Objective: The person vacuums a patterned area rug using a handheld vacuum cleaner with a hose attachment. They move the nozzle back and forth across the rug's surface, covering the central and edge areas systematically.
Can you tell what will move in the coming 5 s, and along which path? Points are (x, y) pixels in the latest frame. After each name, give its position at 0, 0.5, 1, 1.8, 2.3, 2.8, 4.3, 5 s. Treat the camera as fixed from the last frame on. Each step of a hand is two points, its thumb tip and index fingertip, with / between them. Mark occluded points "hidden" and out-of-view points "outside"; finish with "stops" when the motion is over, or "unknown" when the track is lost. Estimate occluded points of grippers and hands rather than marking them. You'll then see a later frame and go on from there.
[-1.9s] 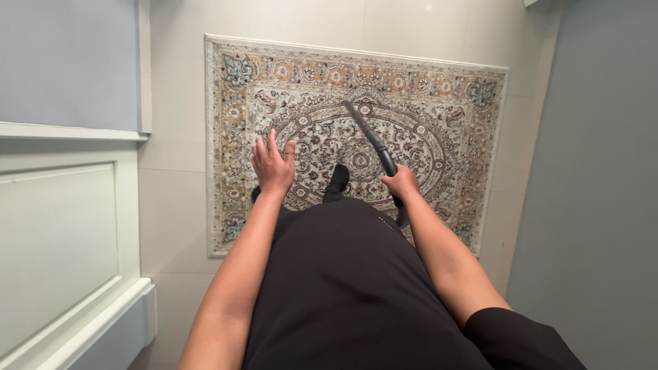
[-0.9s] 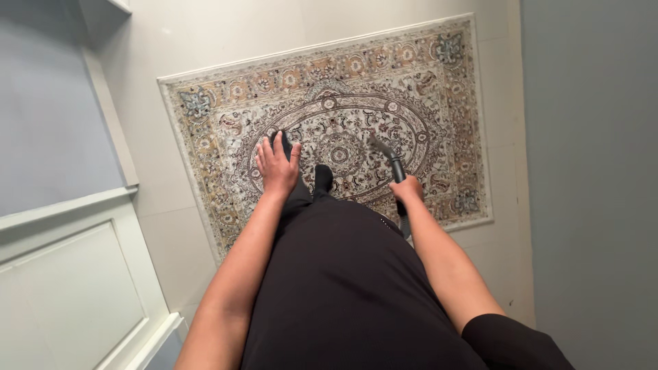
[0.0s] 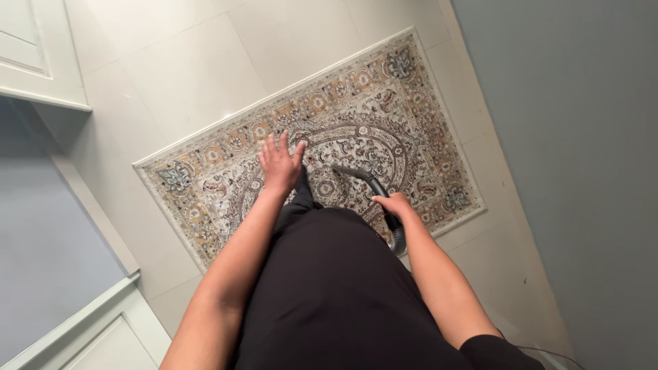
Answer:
black vacuum nozzle handle with gray hose: (373, 183) (368, 167) (383, 165) (430, 204) (452, 182) (436, 158) (420, 156) (458, 188)
left hand: (302, 146)/(284, 132) (299, 137)/(279, 126) (320, 144)/(299, 132) (378, 181)/(357, 167) (380, 172)/(359, 159) (367, 160)/(347, 146) (346, 163)/(324, 153) (379, 190)/(356, 179)
right hand: (372, 198)/(382, 207) (375, 176)/(384, 193) (388, 171)/(400, 189) (440, 213)/(450, 233) (457, 190)/(462, 212) (440, 166)/(443, 189) (428, 167)/(440, 179) (464, 199)/(473, 211)

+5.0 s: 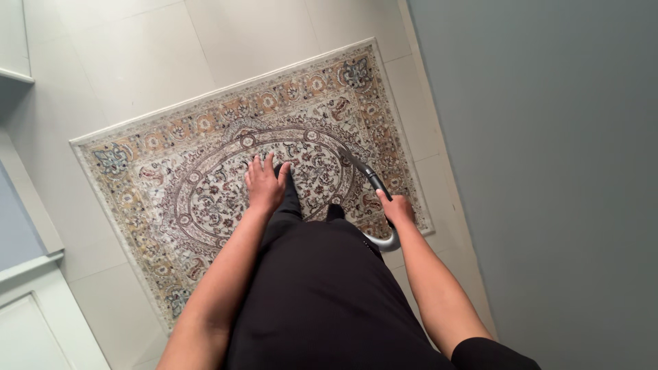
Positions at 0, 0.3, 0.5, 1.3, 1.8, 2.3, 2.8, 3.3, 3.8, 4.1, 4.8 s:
black vacuum nozzle handle with gray hose: (374, 180) (369, 200) (372, 212) (360, 251) (338, 287) (276, 337) (241, 354) (178, 369) outside outside (146, 336)
left hand: (287, 166)/(269, 153) (294, 205)/(276, 192) (283, 221)/(266, 210) (245, 284)/(227, 275) (219, 344)/(202, 334) outside outside outside outside outside outside
right hand: (377, 190)/(387, 205) (374, 213)/(382, 227) (375, 223)/(384, 241) (361, 262)/(375, 277) (339, 299)/(356, 305) (279, 351)/(304, 343) (240, 365)/(272, 355) outside/(211, 364) outside outside (147, 343)/(183, 332)

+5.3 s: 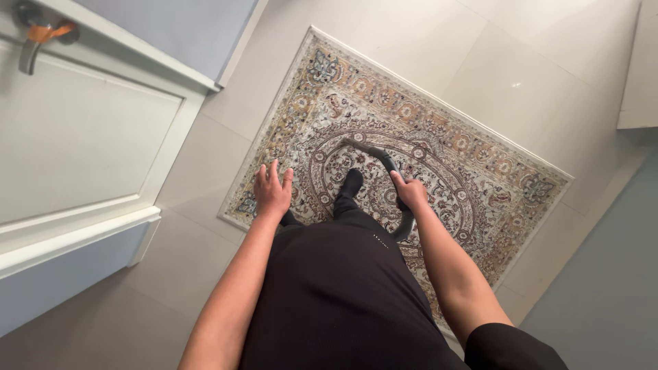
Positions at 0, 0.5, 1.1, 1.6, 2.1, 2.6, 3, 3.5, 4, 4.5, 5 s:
black vacuum nozzle handle with gray hose: (388, 162) (437, 149) (498, 151) (517, 169) (554, 201) (578, 249) (586, 288) (639, 314) outside (643, 232) (640, 246)
left hand: (291, 172)/(274, 160) (334, 134)/(319, 119) (432, 86)/(422, 68) (496, 88)/(495, 70) (532, 116)/(525, 97) (566, 164)/(559, 144) (594, 191)/(588, 170) (613, 179)/(610, 159) (621, 174)/(610, 152) (556, 200)/(538, 181) (531, 234)/(513, 212)
right hand: (393, 172)/(399, 192) (441, 160)/(440, 182) (499, 158)/(485, 180) (517, 173)/(498, 193) (554, 205)/(533, 222) (574, 256)/(551, 268) (584, 295)/(559, 304) (630, 312)/(610, 329) (636, 282)/(632, 288) (621, 257)/(620, 263) (614, 271)/(612, 276)

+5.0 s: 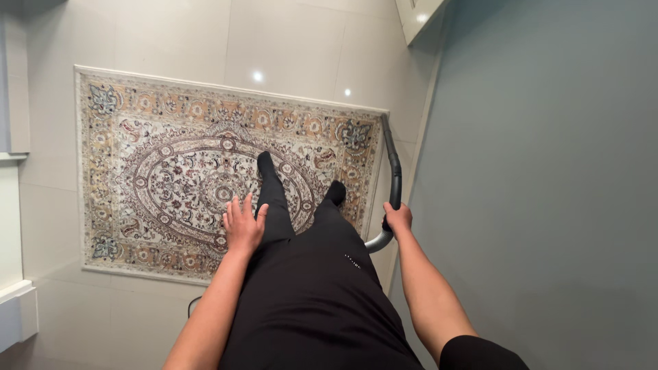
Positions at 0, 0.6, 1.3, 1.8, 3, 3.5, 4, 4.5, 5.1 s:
black vacuum nozzle handle with gray hose: (396, 173) (393, 210) (374, 273) (386, 334) outside (408, 299) (392, 239) (379, 222) (378, 236)
left hand: (266, 208)/(248, 193) (278, 178)/(266, 163) (275, 217)/(269, 200) (325, 236)/(320, 216) (344, 281)/(338, 260) (309, 248)/(300, 229) (264, 231)/(252, 219) (251, 247)/(239, 238) (250, 244)/(237, 231)
right hand: (385, 204)/(388, 209) (381, 233)/(382, 241) (358, 293)/(357, 302) (369, 352)/(366, 361) outside (393, 320)/(394, 326) (384, 261)/(387, 270) (374, 248)/(377, 255) (369, 260)/(373, 267)

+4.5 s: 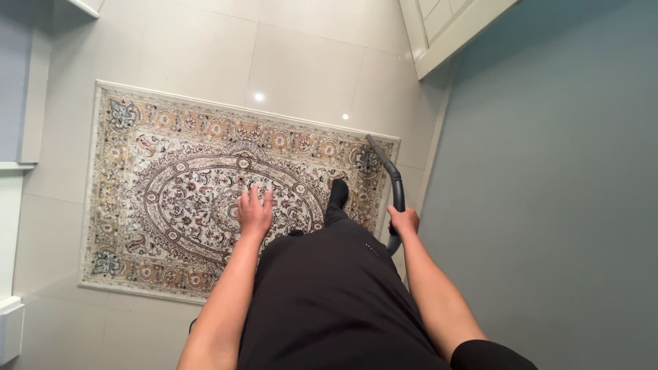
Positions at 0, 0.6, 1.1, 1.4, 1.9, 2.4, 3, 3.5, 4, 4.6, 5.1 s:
black vacuum nozzle handle with gray hose: (397, 182) (394, 196) (382, 243) (375, 276) (362, 327) outside outside outside outside outside outside
left hand: (270, 192)/(256, 184) (269, 188)/(256, 176) (267, 200)/(258, 188) (272, 217)/(265, 203) (306, 229)/(301, 213) (299, 300)/(294, 278) (266, 348)/(256, 323) (258, 348)/(249, 324) (244, 334)/(238, 311) (249, 348)/(248, 325) (261, 350)/(259, 326)
right hand: (390, 207)/(392, 215) (384, 219)/(387, 228) (369, 262)/(370, 271) (359, 292)/(358, 302) (345, 346)/(343, 357) outside outside outside outside outside outside

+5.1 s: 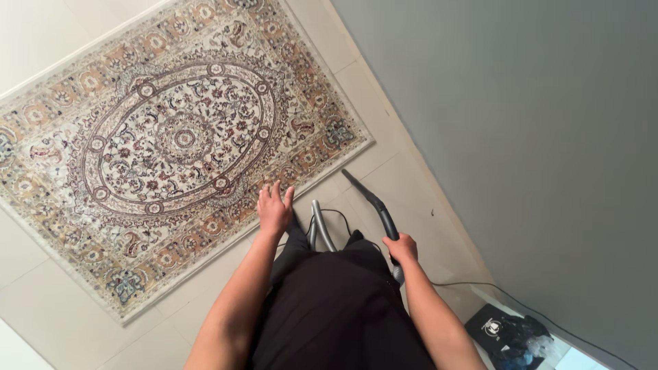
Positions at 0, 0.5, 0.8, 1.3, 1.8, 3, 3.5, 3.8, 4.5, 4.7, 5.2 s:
black vacuum nozzle handle with gray hose: (385, 215) (392, 209) (395, 213) (392, 217) (380, 227) (371, 222) (374, 210) (359, 221) (292, 251) (274, 267) (254, 282)
left hand: (291, 190)/(276, 181) (280, 225)/(264, 222) (286, 264)/(271, 263) (292, 281)/(277, 283) (287, 280)/(268, 278) (237, 333)/(225, 333) (204, 319)/(189, 318) (193, 329)/(180, 329) outside outside outside
right hand: (384, 238)/(389, 245) (395, 236)/(402, 241) (403, 238)/(409, 242) (405, 241)/(413, 247) (393, 252)/(401, 254) (375, 243)/(382, 248) (369, 228)/(374, 228) (354, 238)/(361, 238) (285, 265)/(301, 256) (269, 282)/(285, 270) (250, 296)/(264, 278)

